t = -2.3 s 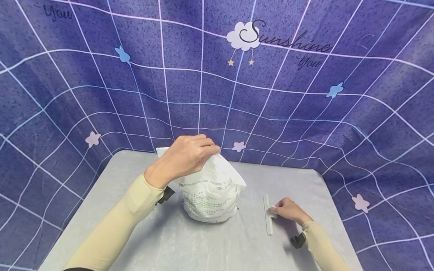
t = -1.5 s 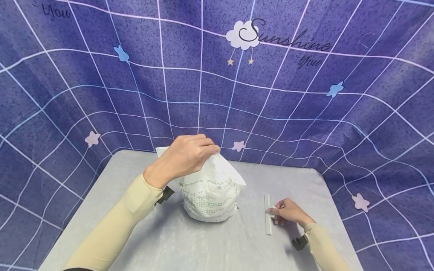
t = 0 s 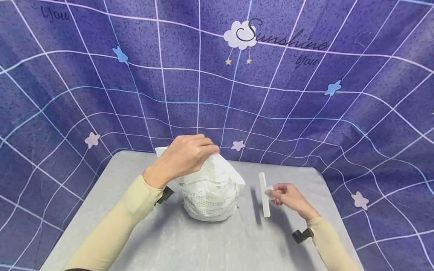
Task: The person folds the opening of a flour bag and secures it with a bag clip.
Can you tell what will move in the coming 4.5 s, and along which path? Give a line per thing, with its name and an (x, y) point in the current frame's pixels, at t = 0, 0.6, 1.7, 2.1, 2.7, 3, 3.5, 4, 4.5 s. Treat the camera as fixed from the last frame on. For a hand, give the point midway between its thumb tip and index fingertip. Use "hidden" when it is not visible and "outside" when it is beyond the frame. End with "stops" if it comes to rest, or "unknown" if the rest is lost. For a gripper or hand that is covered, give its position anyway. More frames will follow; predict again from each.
white bag clip: (265, 194) (264, 184) (264, 162) (261, 160) (253, 157) (248, 157) (242, 158) (236, 159) (234, 160)
right hand: (264, 194) (264, 185) (265, 166) (263, 164) (255, 161) (251, 161) (247, 161) (240, 161) (237, 161)

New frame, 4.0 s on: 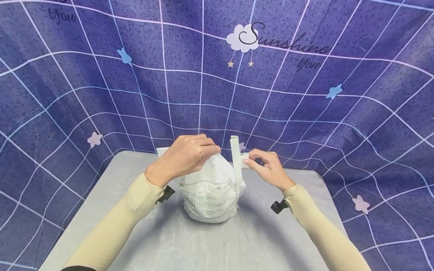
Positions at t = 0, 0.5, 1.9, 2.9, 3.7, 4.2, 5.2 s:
white bag clip: (237, 160) (235, 161) (231, 162) (228, 163) stops
right hand: (241, 162) (238, 162) (234, 164) (233, 165) stops

